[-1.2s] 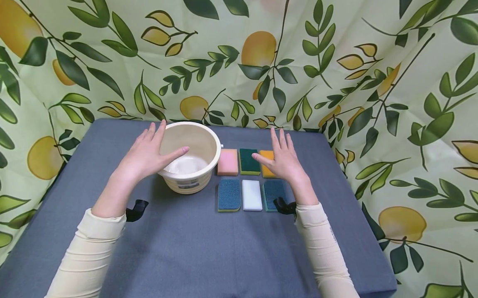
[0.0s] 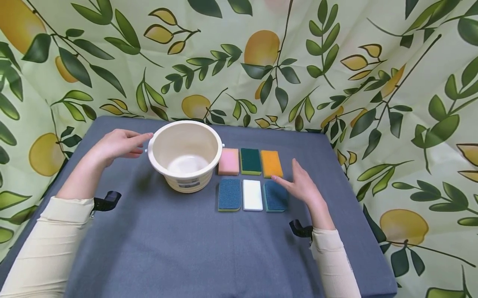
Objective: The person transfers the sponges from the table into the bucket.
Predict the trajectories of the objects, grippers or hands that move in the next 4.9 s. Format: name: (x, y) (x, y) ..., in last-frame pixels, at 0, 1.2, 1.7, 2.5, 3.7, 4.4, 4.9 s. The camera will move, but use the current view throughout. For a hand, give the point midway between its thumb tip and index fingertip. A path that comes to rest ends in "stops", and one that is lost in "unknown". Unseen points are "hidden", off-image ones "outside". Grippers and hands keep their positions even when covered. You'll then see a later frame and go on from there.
blue sponge with dark blue scouring top: (275, 195) (275, 195) (274, 194) (273, 194) (274, 181) (264, 164) (253, 155)
left hand: (148, 137) (153, 146) stops

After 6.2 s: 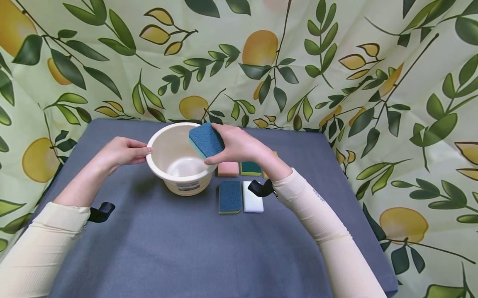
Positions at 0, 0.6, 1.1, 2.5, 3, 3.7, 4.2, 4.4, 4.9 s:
blue sponge with dark blue scouring top: (206, 142) (189, 145) (184, 149) (188, 167) stops
right hand: (209, 141) (190, 149) (186, 151) (183, 156) (198, 144) (247, 156) (257, 167) (258, 175) (257, 186)

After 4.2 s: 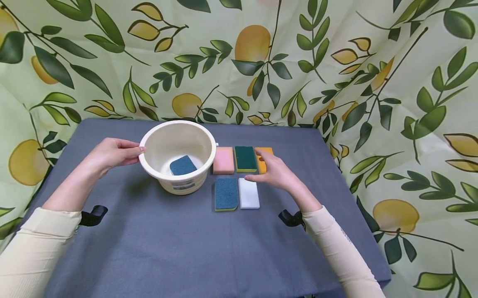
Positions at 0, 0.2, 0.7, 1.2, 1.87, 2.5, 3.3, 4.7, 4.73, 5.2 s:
white sponge: (249, 193) (249, 193) (249, 193) (249, 193) (248, 192) (248, 192) (249, 192) (252, 169) (252, 168) (248, 158)
right hand: (252, 163) (253, 171) (252, 182) (251, 188) (248, 192) (249, 193) (248, 193) (255, 169) (255, 169) (252, 159)

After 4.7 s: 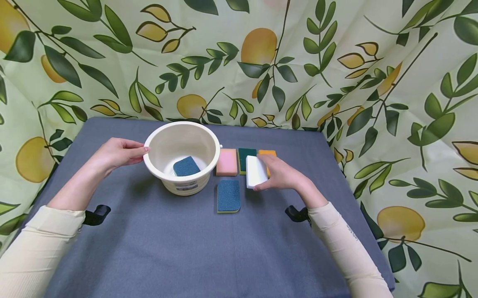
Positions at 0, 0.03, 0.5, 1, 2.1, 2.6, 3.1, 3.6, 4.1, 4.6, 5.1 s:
white sponge: (256, 172) (256, 171) (253, 161) (247, 155) (217, 144) (209, 144) (202, 144) (195, 145) (189, 151) (185, 156) (183, 158)
right hand: (258, 172) (258, 171) (255, 162) (248, 154) (217, 142) (208, 142) (202, 142) (195, 143) (187, 148) (184, 154) (183, 157)

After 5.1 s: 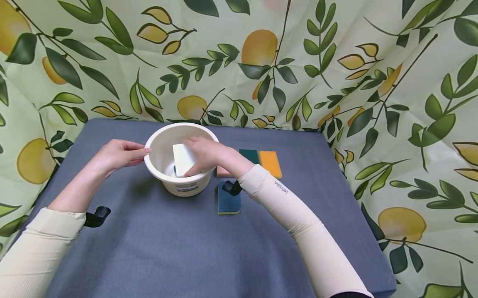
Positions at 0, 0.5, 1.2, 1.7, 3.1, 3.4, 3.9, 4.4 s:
white sponge: (184, 160) (183, 162) (187, 169) stops
right hand: (184, 159) (183, 160) (187, 152) (205, 144) (237, 172) (238, 179) (238, 187) (236, 192)

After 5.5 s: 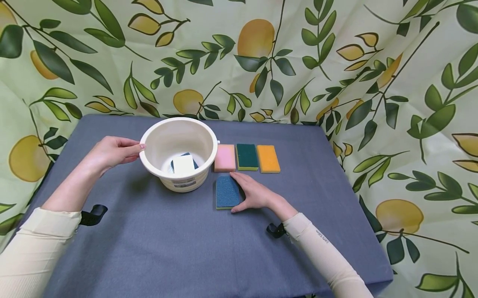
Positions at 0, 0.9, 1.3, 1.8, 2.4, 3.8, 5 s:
yellow sponge with blue scouring top: (228, 193) (228, 193) (231, 191) (235, 184) (241, 171) (240, 150) (217, 141)
right hand: (232, 192) (232, 192) (235, 190) (241, 182) (247, 170) (246, 148) (222, 138)

